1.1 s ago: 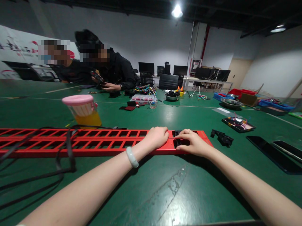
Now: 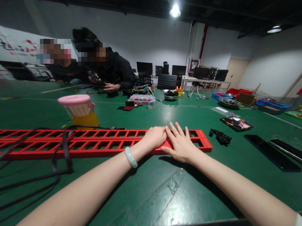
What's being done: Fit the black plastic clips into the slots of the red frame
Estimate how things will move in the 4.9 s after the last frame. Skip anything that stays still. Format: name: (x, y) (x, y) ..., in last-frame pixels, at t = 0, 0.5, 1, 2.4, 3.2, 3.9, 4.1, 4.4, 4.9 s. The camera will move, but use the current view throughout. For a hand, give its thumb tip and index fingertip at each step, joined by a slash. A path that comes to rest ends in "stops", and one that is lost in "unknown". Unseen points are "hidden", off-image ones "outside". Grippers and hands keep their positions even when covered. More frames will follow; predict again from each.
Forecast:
black plastic clip: hidden hidden hidden (211, 130) (181, 139) (180, 143) stops
right hand: (161, 149)/(166, 127) (160, 151)/(164, 129) (161, 151)/(164, 130) (207, 134)/(207, 129) (181, 146)/(177, 134) (179, 151)/(176, 138) (179, 151)/(176, 139) (179, 151)/(176, 138) (182, 150)/(177, 138)

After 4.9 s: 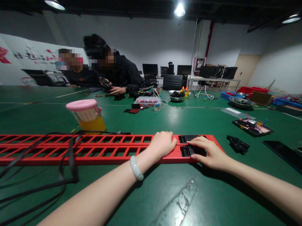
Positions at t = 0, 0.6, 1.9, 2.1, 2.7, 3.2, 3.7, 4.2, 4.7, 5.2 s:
right hand: (193, 158)/(186, 144) (193, 158)/(186, 147) (194, 161)/(186, 151) (194, 162)/(186, 151) (197, 165)/(189, 154) (200, 168)/(190, 156) (196, 169)/(185, 157) (192, 170)/(183, 152) (214, 135)/(212, 131) (225, 133)/(233, 136)

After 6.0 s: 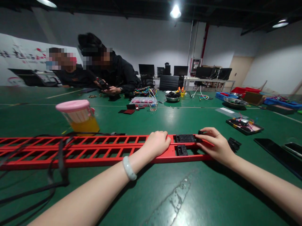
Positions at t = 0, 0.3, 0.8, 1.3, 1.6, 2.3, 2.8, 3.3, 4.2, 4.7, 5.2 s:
black plastic clip: (200, 136) (197, 141) (196, 148) (195, 149) stops
black plastic clip: hidden hidden hidden hidden hidden hidden hidden hidden (227, 142) (217, 132) (200, 135)
right hand: (201, 144)/(197, 136) (199, 149)/(195, 136) (198, 155)/(192, 143) (199, 156)/(191, 145) (198, 156)/(191, 146) (198, 156)/(190, 146) (197, 156)/(191, 146) (197, 157)/(191, 146) (233, 151)/(219, 140) (218, 137)/(215, 131) (203, 141)/(200, 133)

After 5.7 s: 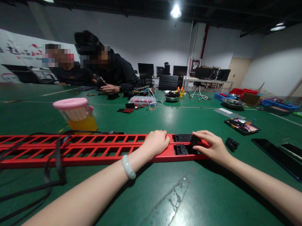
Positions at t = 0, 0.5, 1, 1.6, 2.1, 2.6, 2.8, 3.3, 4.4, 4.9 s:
black plastic clip: (194, 141) (191, 145) (190, 147) (190, 148) stops
right hand: (196, 148)/(193, 135) (193, 153)/(190, 138) (193, 155)/(189, 140) (193, 156)/(187, 140) (192, 156)/(187, 142) (192, 156)/(187, 143) (193, 156)/(187, 144) (193, 156)/(186, 144) (202, 138)/(197, 133) (222, 139)/(225, 141)

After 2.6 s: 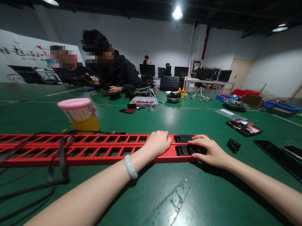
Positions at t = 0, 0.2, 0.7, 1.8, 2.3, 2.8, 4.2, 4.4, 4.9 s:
black plastic clip: hidden hidden hidden hidden hidden (213, 140) (198, 147) stops
right hand: (194, 157)/(188, 144) (195, 157)/(188, 144) (195, 156)/(188, 144) (203, 139)/(198, 134) (224, 140)/(227, 142) (213, 144)/(213, 142) (201, 155)/(195, 142) stops

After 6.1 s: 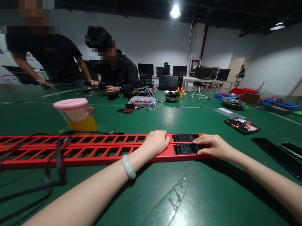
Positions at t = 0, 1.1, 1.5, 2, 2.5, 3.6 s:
black plastic clip: (218, 136) (218, 136) (218, 136) (218, 136) (217, 135) (200, 147)
right hand: (198, 154)/(192, 145) (199, 156)/(198, 149) (199, 157)/(197, 150) (210, 139)/(208, 132) (214, 139)/(216, 137) (202, 155)/(197, 144)

